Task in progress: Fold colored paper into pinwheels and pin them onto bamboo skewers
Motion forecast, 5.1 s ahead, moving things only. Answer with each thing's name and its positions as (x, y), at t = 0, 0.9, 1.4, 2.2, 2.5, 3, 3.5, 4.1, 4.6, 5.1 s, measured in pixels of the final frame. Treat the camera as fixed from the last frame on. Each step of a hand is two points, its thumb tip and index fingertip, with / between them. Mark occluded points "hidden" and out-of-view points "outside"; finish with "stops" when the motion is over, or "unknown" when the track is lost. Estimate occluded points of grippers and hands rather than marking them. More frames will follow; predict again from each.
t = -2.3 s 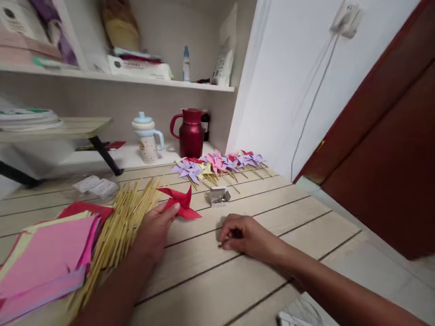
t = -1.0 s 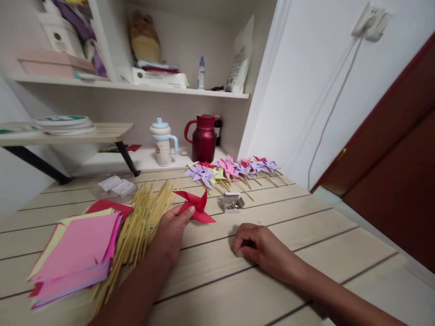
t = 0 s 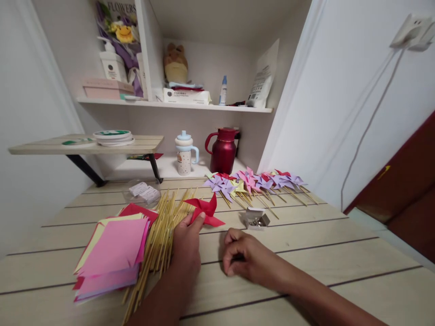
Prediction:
red paper pinwheel: (206, 211) (215, 214) (224, 216) (226, 220) (226, 219) (229, 217) (231, 220) (228, 221) (216, 213) (215, 212)
left hand: (206, 213)/(204, 214) (217, 216)/(214, 212) (225, 219)/(224, 216) (225, 221)/(223, 217) (226, 222)/(223, 220) (229, 224)/(217, 210) (224, 222)/(219, 218) (226, 221)/(222, 220) (214, 213)/(211, 212) (214, 214)/(209, 212)
right hand: (226, 270)/(225, 274) (216, 231)/(220, 201) (221, 222)/(220, 213) (225, 221)/(223, 217) (226, 221)/(225, 220) (229, 218)/(226, 216) (231, 223)/(229, 221) (229, 224)/(227, 222) (239, 225)/(240, 226) (237, 272)/(235, 268)

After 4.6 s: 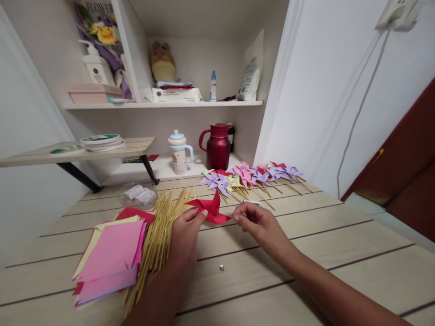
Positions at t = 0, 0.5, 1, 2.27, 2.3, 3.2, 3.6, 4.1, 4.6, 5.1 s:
metal thumbtack: (222, 267) (222, 267) (222, 267) (222, 267) (222, 267) (241, 274) (242, 279) (241, 278) hidden hidden
right hand: (233, 219)/(235, 220) (233, 265)/(231, 261) (222, 269)/(217, 264) (233, 266)/(234, 269) (234, 263)/(234, 266) (243, 272)/(236, 274) (242, 277)/(242, 280) (245, 279)/(241, 279) (243, 281)/(241, 281) (233, 251)/(234, 257)

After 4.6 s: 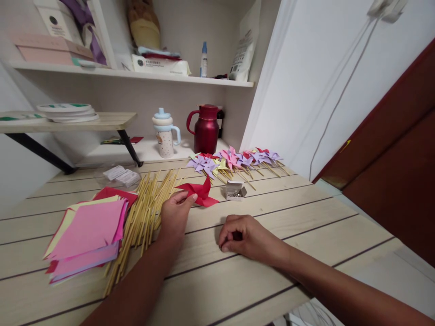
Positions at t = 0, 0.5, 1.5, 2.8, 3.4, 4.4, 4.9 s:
red paper pinwheel: (200, 193) (198, 192) (199, 187) (204, 189) (208, 190) (207, 190) (218, 204)
left hand: (198, 195)/(192, 192) (196, 192)/(192, 193) (200, 191)/(199, 196) (202, 194)/(199, 196) (202, 194)/(200, 190) (204, 192)/(201, 196) (195, 204)/(205, 201)
right hand: (222, 250)/(220, 249) (214, 224)/(215, 230) (204, 195)/(205, 198) (207, 191)/(214, 181) (208, 190)/(206, 186) (209, 188)/(208, 185) (224, 199)/(226, 204)

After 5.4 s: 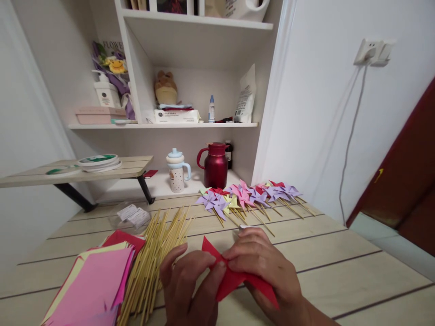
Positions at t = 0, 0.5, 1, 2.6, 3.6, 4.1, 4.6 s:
red paper pinwheel: (231, 273) (235, 237) (217, 248) (233, 225) stops
left hand: (205, 273)/(223, 268) (186, 237)/(177, 220) (179, 244)/(181, 245) (181, 236)/(177, 230) (168, 264)/(176, 266) (165, 291)/(169, 297) (221, 281)/(210, 277)
right hand: (244, 274)/(230, 270) (235, 234)/(235, 235) (217, 247)/(217, 240) (233, 225)/(233, 223) stops

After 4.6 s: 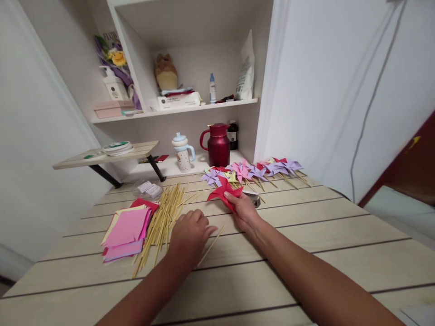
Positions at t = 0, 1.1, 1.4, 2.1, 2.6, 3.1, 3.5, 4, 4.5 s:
bamboo skewer: (211, 245) (211, 245) (211, 245) (211, 245) (189, 221) (198, 228) (211, 204) (203, 202) (186, 194)
left hand: (212, 229)/(206, 228) (166, 229)/(168, 233) (166, 223)/(171, 219) (173, 234)/(176, 231) (185, 230)/(188, 232) (187, 229)/(192, 230) (206, 211)/(206, 216) (204, 202)/(204, 203) (200, 202)/(204, 200)

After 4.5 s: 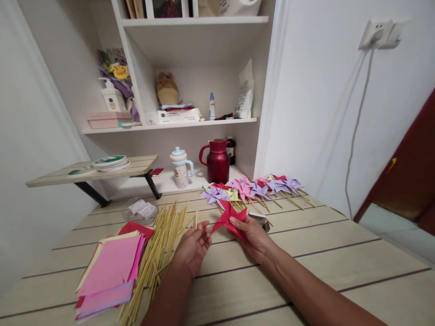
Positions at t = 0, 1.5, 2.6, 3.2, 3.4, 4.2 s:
red paper pinwheel: (230, 218) (234, 232) (242, 235) (249, 235) stops
bamboo skewer: (196, 225) (197, 213) (216, 215) (230, 219) (231, 220) (237, 222)
left hand: (202, 225)/(206, 223) (199, 216)/(201, 216) (215, 223)/(219, 217) (223, 230)/(227, 223) (223, 231)/(227, 224) (231, 231)/(236, 231)
right hand: (228, 217)/(230, 216) (241, 232)/(231, 228) (243, 230)/(240, 232) (247, 227)/(247, 229) stops

